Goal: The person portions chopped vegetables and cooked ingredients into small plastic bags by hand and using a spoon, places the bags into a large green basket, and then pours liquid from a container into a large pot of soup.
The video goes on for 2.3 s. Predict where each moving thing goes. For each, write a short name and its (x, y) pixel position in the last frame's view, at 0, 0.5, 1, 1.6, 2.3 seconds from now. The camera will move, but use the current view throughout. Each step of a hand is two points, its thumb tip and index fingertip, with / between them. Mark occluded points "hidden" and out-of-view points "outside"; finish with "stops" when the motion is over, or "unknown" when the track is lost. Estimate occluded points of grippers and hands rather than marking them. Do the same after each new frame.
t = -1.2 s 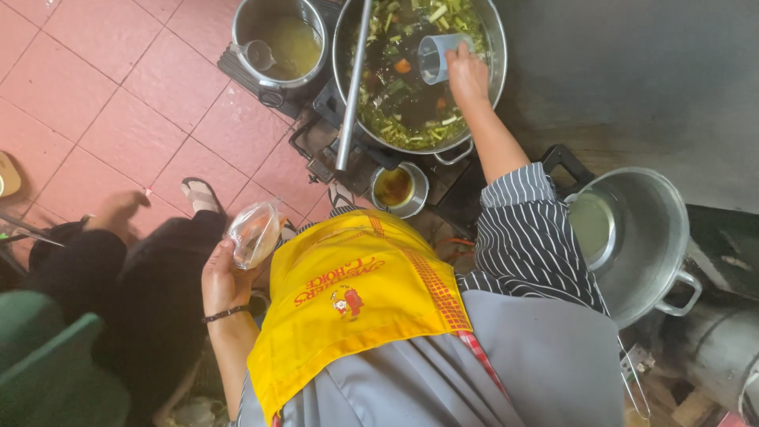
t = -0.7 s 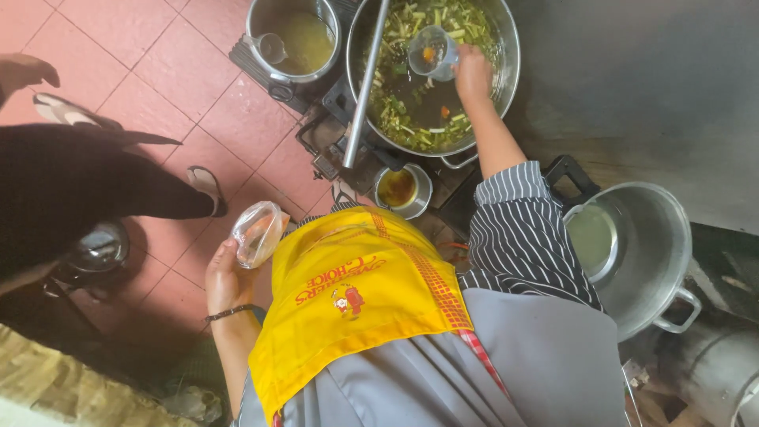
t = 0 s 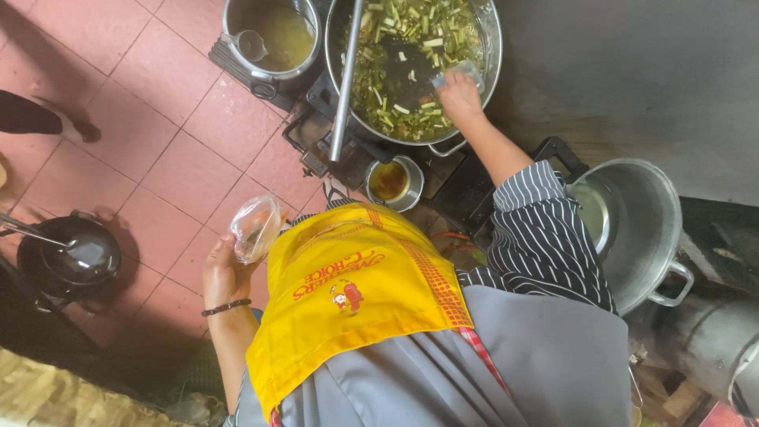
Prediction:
clear plastic measuring jug: (460, 76) (466, 69) (434, 96) (323, 64) (250, 68)
small clear plastic bag with food: (254, 228) (275, 230) (310, 215) (274, 123) (264, 165)
left hand: (228, 238)/(239, 232) (249, 236)/(251, 228) (291, 209)/(305, 196) (306, 125)/(300, 118) (248, 141)/(229, 124)
right hand: (450, 95)/(447, 91) (462, 71)/(465, 67) (422, 129)/(431, 132) (307, 120)/(315, 118) (331, 143)/(350, 123)

